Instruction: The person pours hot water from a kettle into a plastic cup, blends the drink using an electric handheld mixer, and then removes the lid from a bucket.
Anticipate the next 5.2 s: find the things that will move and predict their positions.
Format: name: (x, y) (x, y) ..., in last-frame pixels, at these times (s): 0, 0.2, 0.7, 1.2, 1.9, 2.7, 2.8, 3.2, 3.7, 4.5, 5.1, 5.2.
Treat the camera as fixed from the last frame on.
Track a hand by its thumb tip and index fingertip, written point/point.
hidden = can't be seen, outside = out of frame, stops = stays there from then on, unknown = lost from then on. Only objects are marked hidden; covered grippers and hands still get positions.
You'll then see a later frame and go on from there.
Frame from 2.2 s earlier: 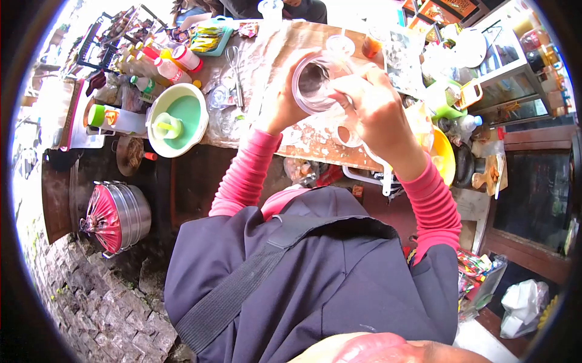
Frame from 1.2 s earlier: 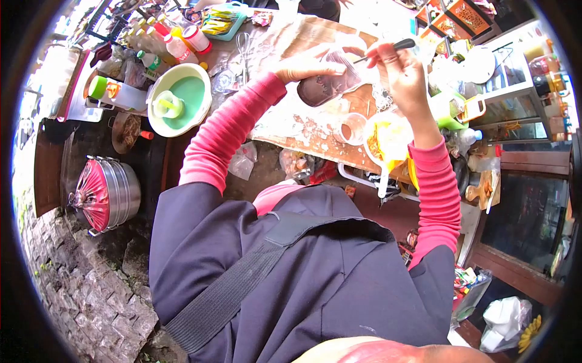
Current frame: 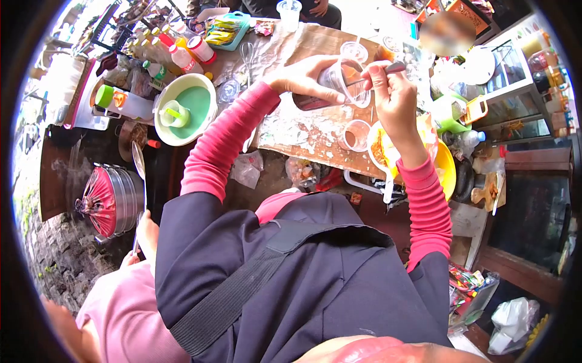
clear plastic cup with dark liquid: (336, 85) (348, 86) (366, 95) (402, 113) (384, 125) (363, 147) (357, 145) (342, 124) (334, 113) (325, 90) stops
metal spoon: (358, 82) (356, 86) (388, 107) (438, 145) (425, 148) (392, 153) (386, 152) (368, 118) (349, 116) (347, 101) (345, 76) (332, 92)
left hand: (343, 102)/(354, 66) (341, 108)/(357, 64) (360, 108)/(372, 65) (397, 125)/(413, 83) (391, 135)/(380, 96) (366, 191)/(363, 107) (364, 183)/(357, 106) (354, 142)/(339, 96) (343, 121)/(323, 88) (338, 108)/(318, 62) (336, 103)/(320, 67) (334, 101)/(322, 69)
right hand: (374, 65)/(368, 71) (371, 83)/(367, 85) (394, 110)/(399, 104) (441, 152)/(447, 148) (434, 146)/(434, 142) (398, 150)/(392, 139) (393, 146)/(389, 135) (374, 121)/(373, 111) (356, 111)/(358, 100) (354, 112)/(363, 100) (350, 82)/(354, 76) (337, 94)/(341, 86)

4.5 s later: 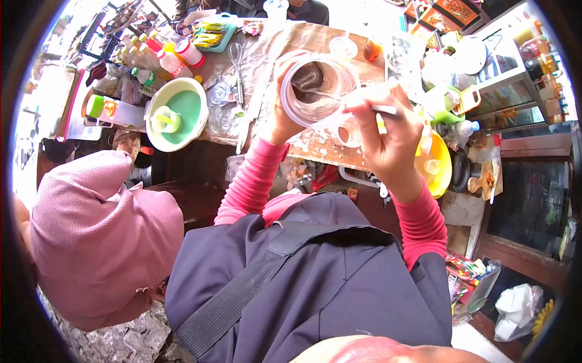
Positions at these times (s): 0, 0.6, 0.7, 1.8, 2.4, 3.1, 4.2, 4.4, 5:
clear plastic cup with dark liquid: (316, 88) (313, 89) (311, 89) (309, 108) (315, 108) (309, 116) hidden hidden hidden
metal spoon: (338, 99) (335, 74) (322, 91) (332, 85) (337, 102) hidden hidden hidden hidden
clear plastic cup with brown powder: (348, 133) (348, 133) (348, 133) (348, 133) (348, 133) hidden (340, 127) (391, 147) (513, 213)
left hand: (330, 105)/(307, 60) (327, 100)/(309, 65) (325, 99)/(311, 67) (311, 103)/(327, 77) (316, 130)/(319, 92) (316, 122)/(308, 109) (340, 137)/(341, 124) (378, 155)/(370, 139) (500, 224)/(505, 206)
right hand: (346, 109)/(354, 98) (340, 79)/(344, 72) (327, 93)/(331, 83) (344, 68)/(336, 78) (342, 97)/(342, 85) (328, 106)/(336, 95) (466, 240)/(470, 237) (477, 289)/(479, 287) outside

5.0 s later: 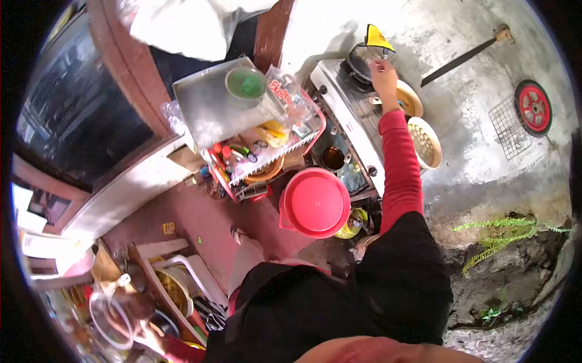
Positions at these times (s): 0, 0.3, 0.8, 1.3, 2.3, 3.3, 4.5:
clear plastic cup with brown powder: (116, 319) (154, 148) (217, 79) (253, 55) (245, 72) (254, 68) (204, 70)
dark metal kettle: (366, 62) (366, 62) (366, 60) (365, 46) (303, 46) (315, 48) hidden
yellow and black pot holder: (377, 38) (377, 38) (375, 36) (379, 23) (271, 26) (292, 22) hidden
left hand: (138, 311)/(123, 315) (180, 164)/(151, 133) (232, 97)/(208, 78) (261, 72)/(248, 51) (249, 89)/(239, 64) (260, 88)/(248, 63) (220, 91)/(193, 78)
right hand: (371, 61)/(375, 60) (389, 41)/(396, 43) (375, 36)/(380, 35) (375, 19)/(380, 16) (291, 19)/(264, 8) (307, 19)/(286, 6) (374, 29)/(371, 29)

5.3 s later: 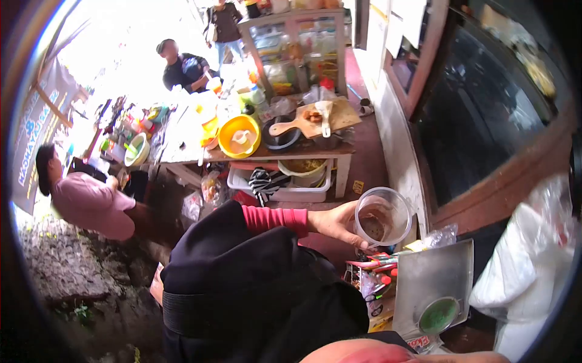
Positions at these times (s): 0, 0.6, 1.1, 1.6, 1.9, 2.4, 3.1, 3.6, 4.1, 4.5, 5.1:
clear plastic cup with brown powder: (229, 194) (160, 148) (162, 152) (181, 137) stops

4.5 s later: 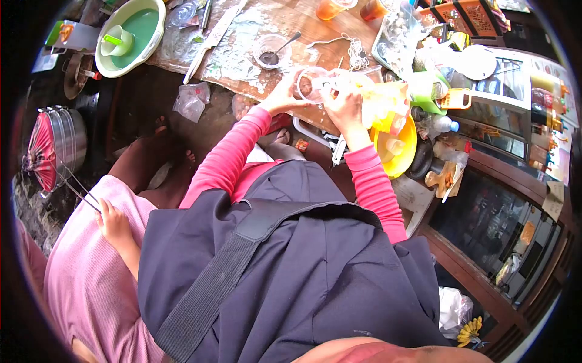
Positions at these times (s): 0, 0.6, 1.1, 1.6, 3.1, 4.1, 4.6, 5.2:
white electric handheld mixer: (335, 83) (335, 83) (334, 82) (334, 81) (328, 79) (323, 81) (326, 78) (330, 80)

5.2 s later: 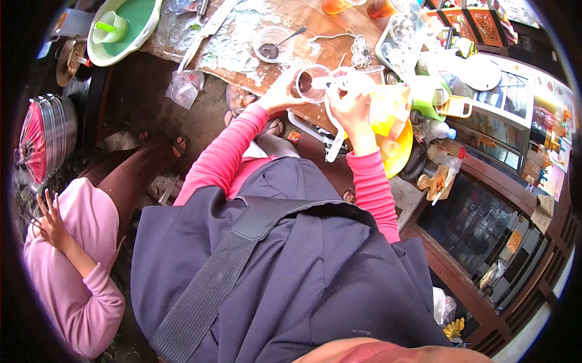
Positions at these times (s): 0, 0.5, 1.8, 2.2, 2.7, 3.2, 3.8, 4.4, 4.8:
clear plastic cup with brown powder: (313, 83) (312, 83) (312, 84) (311, 84) (312, 84) (312, 84) (311, 84) (312, 84) (334, 73)
white electric handheld mixer: (335, 83) (335, 80) (331, 83) (330, 83) (334, 82) (335, 83) (332, 84) (333, 75) (381, 65)
left hand: (311, 101)/(309, 66) (312, 102)/(310, 66) (310, 103)/(309, 68) (309, 102)/(308, 68) (310, 102)/(309, 66) (311, 102)/(308, 68) (309, 102)/(307, 67) (310, 98)/(306, 64) (337, 91)/(343, 61)
right hand: (332, 82)/(337, 72) (333, 81)/(338, 70) (325, 83)/(330, 75) (324, 82)/(331, 75) (329, 80)/(335, 71) (330, 81)/(337, 74) (327, 82)/(333, 74) (330, 74)/(340, 66) (389, 61)/(398, 45)

